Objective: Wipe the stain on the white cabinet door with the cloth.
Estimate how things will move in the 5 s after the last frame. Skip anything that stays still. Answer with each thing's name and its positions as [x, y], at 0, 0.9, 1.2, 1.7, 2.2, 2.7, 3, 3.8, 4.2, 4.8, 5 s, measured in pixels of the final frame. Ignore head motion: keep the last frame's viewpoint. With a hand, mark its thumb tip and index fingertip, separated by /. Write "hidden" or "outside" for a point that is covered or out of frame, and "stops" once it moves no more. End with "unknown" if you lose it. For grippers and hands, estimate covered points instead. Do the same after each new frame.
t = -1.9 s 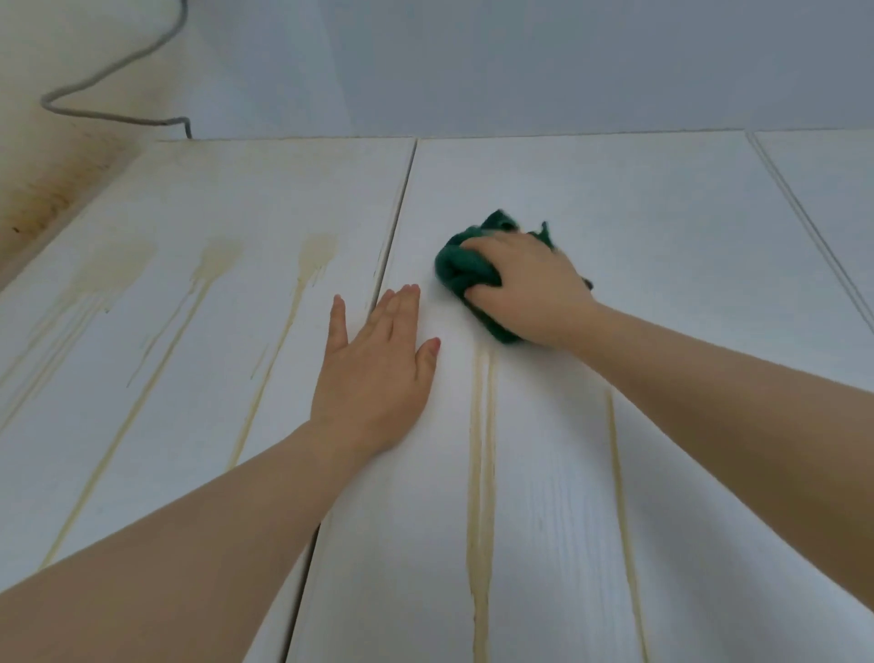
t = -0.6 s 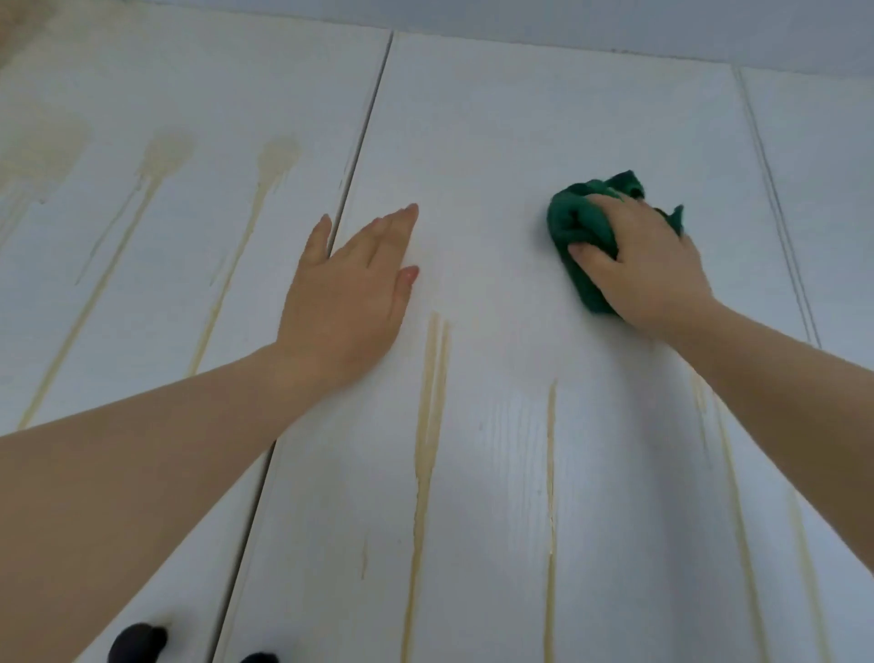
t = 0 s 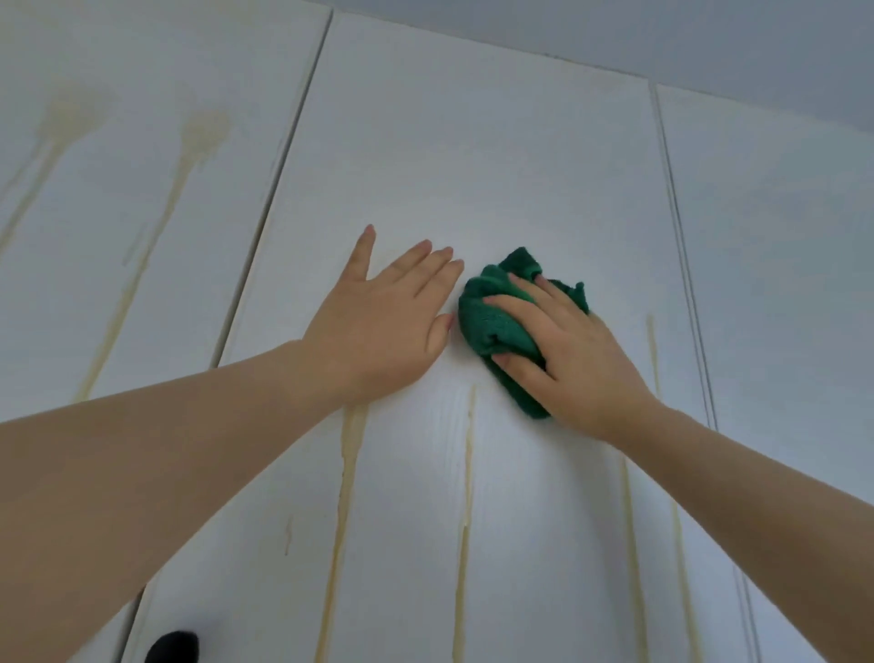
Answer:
green cloth: [516, 325] [645, 326] [652, 402] [644, 388] [672, 412] [674, 559] [674, 464] [544, 323] [521, 330] [397, 341] [390, 329]
left hand: [450, 301]/[458, 238] [548, 336]/[517, 268] [556, 380]/[531, 334] [554, 400]/[543, 352] [566, 444]/[552, 389] [564, 464]/[548, 408] [564, 467]/[553, 409] [377, 388]/[380, 332] [304, 410]/[308, 349] [249, 394]/[248, 329] [245, 399]/[249, 338]
right hand: [495, 350]/[482, 292] [632, 341]/[608, 290] [636, 437]/[611, 380] [639, 420]/[609, 361] [646, 442]/[630, 384] [652, 610]/[622, 545] [641, 508]/[629, 441] [506, 340]/[501, 297] [486, 350]/[485, 304] [364, 381]/[355, 334] [374, 366]/[355, 319]

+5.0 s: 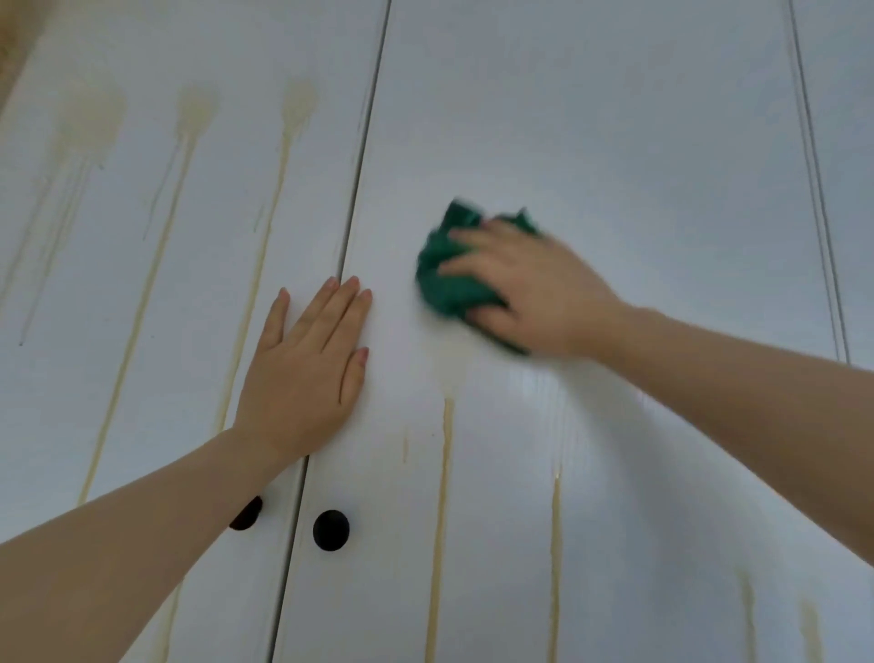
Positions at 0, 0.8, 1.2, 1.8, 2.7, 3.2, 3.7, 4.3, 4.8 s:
green cloth: [475, 271] [416, 409] [424, 452] [531, 377] [617, 606] [747, 594] [809, 559] outside [816, 653]
left hand: [355, 339]/[353, 288] [323, 374]/[333, 326] [327, 423]/[347, 374] [379, 471]/[383, 412] [502, 498]/[489, 439] [584, 540]/[561, 469] [623, 607]/[612, 526] [636, 637]/[611, 548] [644, 646]/[612, 548]
right hand: [463, 305]/[441, 265] [420, 455]/[395, 413] [429, 498]/[399, 452] [498, 434]/[491, 374] [600, 655]/[561, 590] [739, 653]/[692, 576] [778, 597]/[749, 527] outside outside/[754, 616]

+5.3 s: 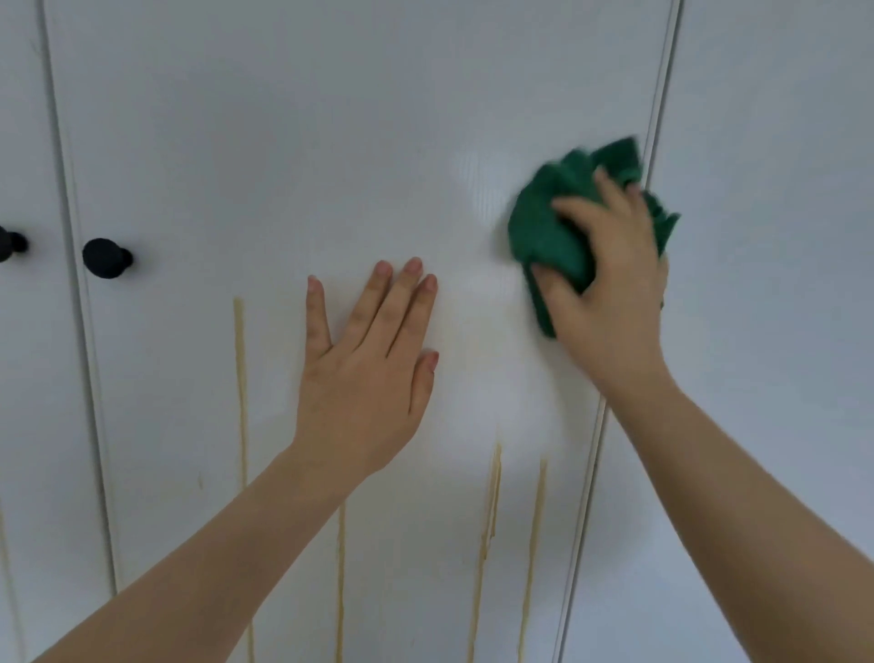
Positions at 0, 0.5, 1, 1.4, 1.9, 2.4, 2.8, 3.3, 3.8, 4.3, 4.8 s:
green cloth: [580, 226] [609, 200] [546, 240] [550, 195] [304, 188] [223, 255] [225, 294] [252, 270] [327, 176] [333, 221] [286, 331]
left hand: [424, 340]/[413, 269] [420, 336]/[415, 277] [393, 315]/[410, 258] [204, 266]/[194, 189] [138, 234]/[147, 188] [135, 247]/[147, 198] [121, 252]/[141, 200] [117, 253]/[134, 201] [109, 250]/[134, 201] [119, 257]/[132, 205] [119, 258]/[132, 205]
right hand: [538, 257]/[551, 203] [556, 236]/[582, 193] [474, 280]/[511, 236] [499, 178]/[527, 183] [249, 181]/[269, 162] [178, 261]/[182, 253] [195, 303]/[184, 291] [220, 298]/[209, 285] [297, 161]/[304, 143] [306, 211]/[318, 200] [255, 333]/[259, 318]

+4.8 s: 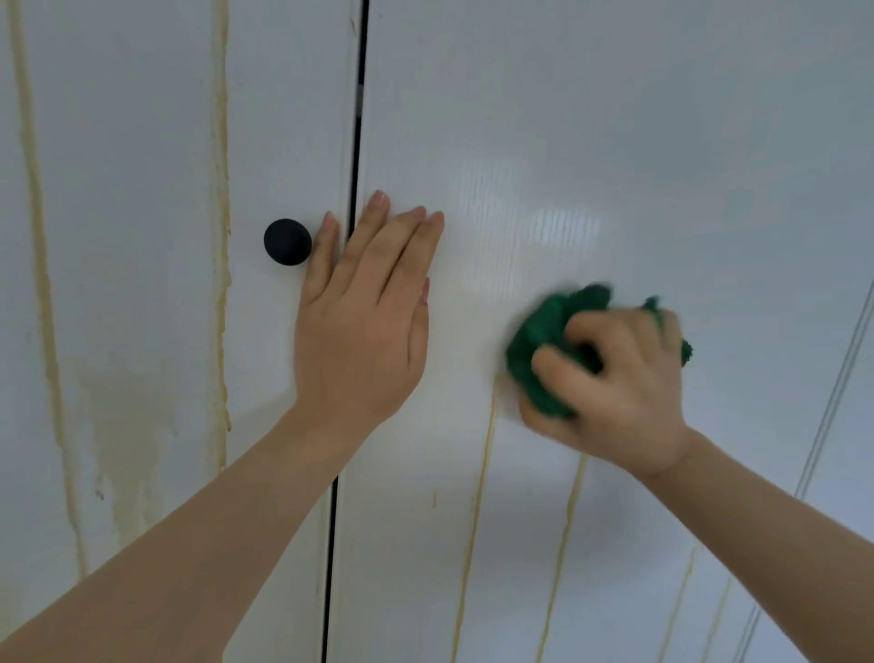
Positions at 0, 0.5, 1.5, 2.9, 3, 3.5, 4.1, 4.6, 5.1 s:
green cloth: [576, 347] [533, 334] [480, 377] [435, 442] [495, 317] [619, 337] [591, 488] [677, 477] [782, 399]
left hand: [406, 264]/[419, 208] [379, 288]/[405, 229] [344, 318]/[376, 244] [337, 413]/[334, 344] [340, 413]/[330, 342] [439, 434]/[445, 371] [479, 435]/[473, 376] [587, 440]/[589, 382] [612, 440]/[615, 384]
right hand: [522, 346]/[546, 333] [477, 350]/[498, 336] [432, 383]/[442, 387] [390, 462]/[390, 455] [439, 324]/[462, 316] [561, 340]/[599, 343] [551, 492]/[556, 504] [624, 483]/[646, 482] [725, 404]/[762, 400]

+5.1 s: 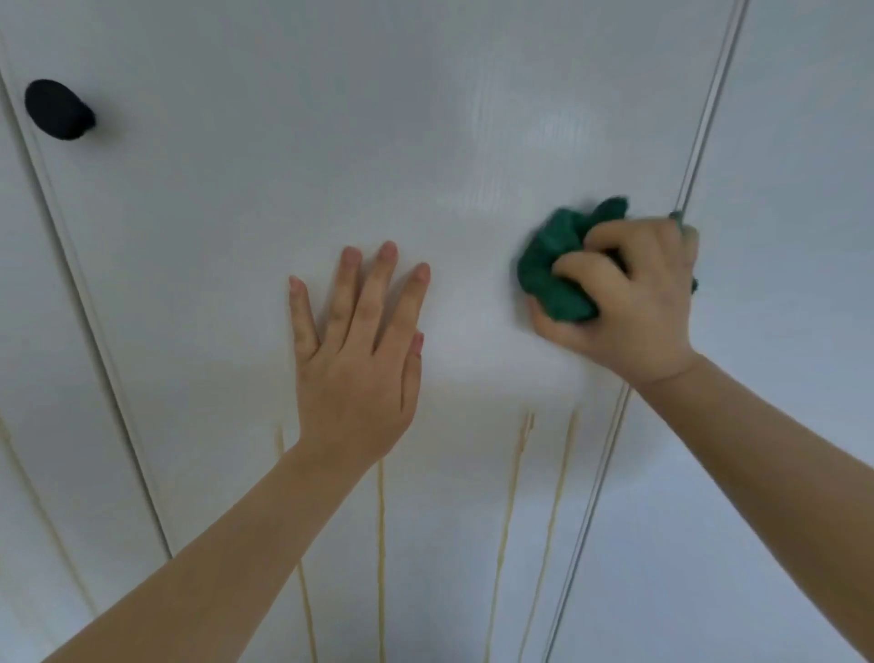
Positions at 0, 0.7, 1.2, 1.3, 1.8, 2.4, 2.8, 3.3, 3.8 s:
green cloth: [580, 260] [547, 408] [542, 463] [540, 437] [535, 380] [551, 440] [554, 427] [553, 512] [440, 495]
left hand: [408, 320]/[406, 258] [470, 378]/[440, 314] [469, 378]/[441, 316] [470, 379]/[442, 313] [469, 377]/[443, 314] [468, 377]/[442, 315] [461, 381]/[442, 317] [456, 382]/[442, 318] [296, 425]/[230, 378]
right hand: [528, 272]/[559, 263] [507, 403]/[531, 402] [499, 458]/[523, 456] [494, 430]/[524, 427] [485, 381]/[523, 376] [506, 433]/[539, 432] [511, 428]/[546, 421] [513, 499]/[546, 496] [406, 489]/[420, 484]

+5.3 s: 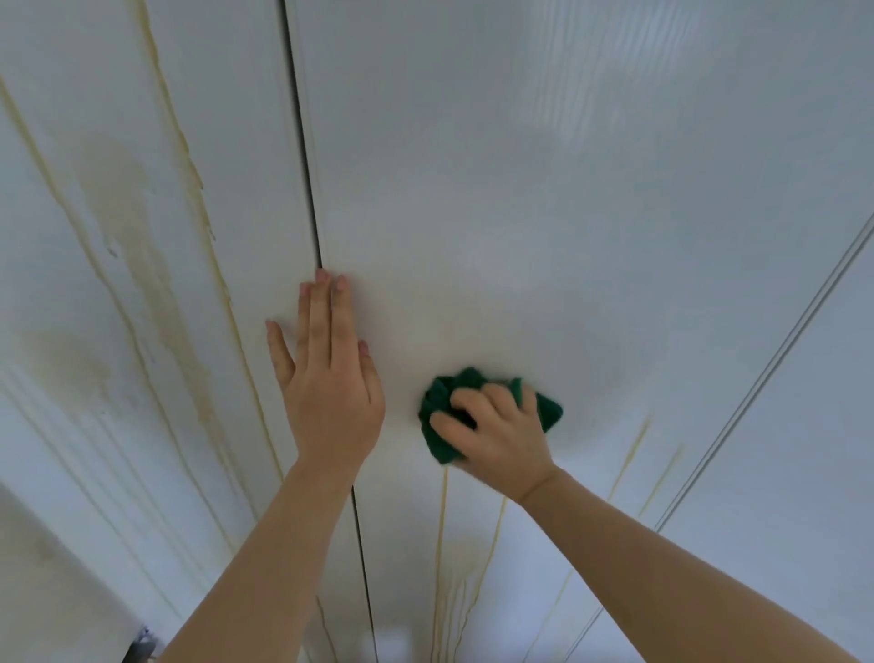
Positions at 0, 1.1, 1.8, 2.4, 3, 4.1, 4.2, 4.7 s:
green cloth: [478, 413] [619, 354] [649, 487] [673, 444] [591, 467] [405, 502] [409, 482] [432, 456]
left hand: [350, 336]/[327, 279] [456, 359]/[428, 305] [542, 392]/[537, 343] [537, 394]/[529, 346] [502, 407]/[526, 353] [403, 464]/[359, 469] [406, 447]/[365, 461] [402, 431]/[398, 456]
right hand: [440, 412]/[439, 403] [574, 359]/[598, 353] [619, 500]/[635, 477] [636, 436]/[669, 427] [570, 472]/[576, 456] [531, 473]/[518, 453] [566, 477]/[559, 460] [593, 490]/[586, 471]

